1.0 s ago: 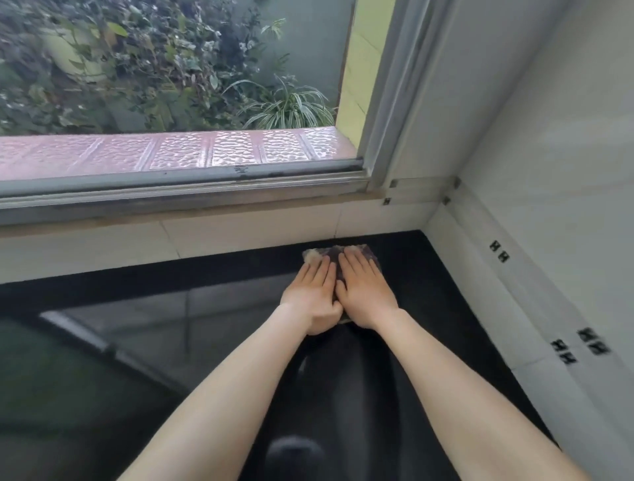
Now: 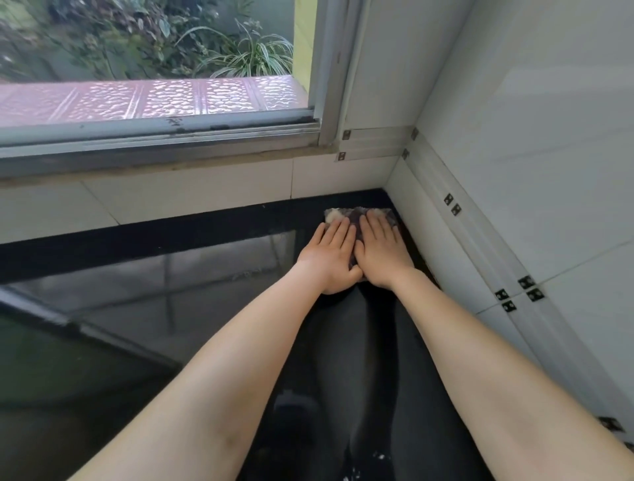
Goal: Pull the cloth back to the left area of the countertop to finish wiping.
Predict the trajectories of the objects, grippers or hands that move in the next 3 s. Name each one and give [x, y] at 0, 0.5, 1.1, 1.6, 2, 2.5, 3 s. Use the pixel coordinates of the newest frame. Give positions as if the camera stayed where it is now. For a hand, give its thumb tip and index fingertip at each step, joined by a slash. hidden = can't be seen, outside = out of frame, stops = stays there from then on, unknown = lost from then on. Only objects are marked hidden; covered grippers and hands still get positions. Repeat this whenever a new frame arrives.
purple patterned cleaning cloth: [359, 240] [300, 289] [127, 395] outside outside outside outside
left hand: [363, 261]/[354, 222] [299, 316]/[293, 268] [109, 441]/[112, 364] outside outside outside outside
right hand: [359, 238]/[365, 213] [296, 285]/[307, 252] [97, 412]/[140, 345] outside outside outside outside

